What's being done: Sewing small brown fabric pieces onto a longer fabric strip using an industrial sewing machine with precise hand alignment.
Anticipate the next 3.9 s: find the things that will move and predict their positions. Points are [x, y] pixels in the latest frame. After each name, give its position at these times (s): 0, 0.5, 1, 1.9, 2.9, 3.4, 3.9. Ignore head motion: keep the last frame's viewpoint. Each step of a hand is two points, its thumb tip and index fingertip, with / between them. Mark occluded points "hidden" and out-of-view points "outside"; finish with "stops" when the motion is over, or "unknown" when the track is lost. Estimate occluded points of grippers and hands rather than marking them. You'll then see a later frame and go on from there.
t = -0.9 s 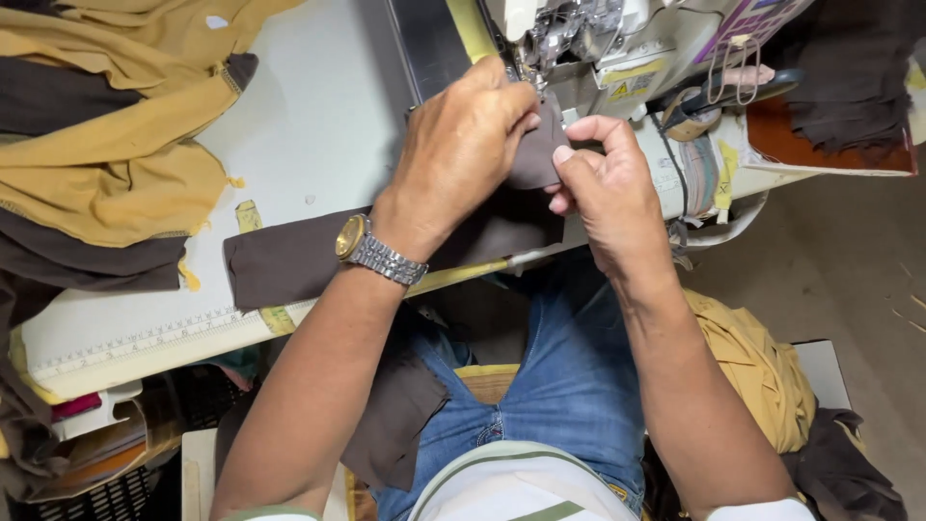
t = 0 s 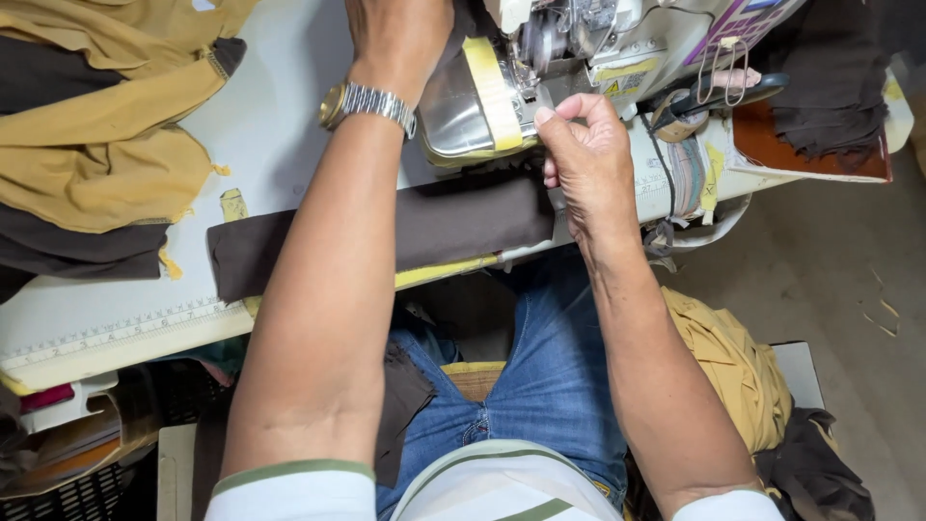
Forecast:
folded brown fabric piece: [402, 278] [323, 358] [349, 377] [386, 403] stops
brown fabric strip: [409, 227] [409, 227] [379, 238] [372, 231] [464, 276] [525, 174] [507, 96]
right hand: [541, 115]/[559, 119] [607, 203]/[611, 195] [572, 194]/[570, 189] [574, 195]/[580, 219] [522, 261]/[503, 259] [555, 155]/[559, 148] [546, 111]/[560, 118]

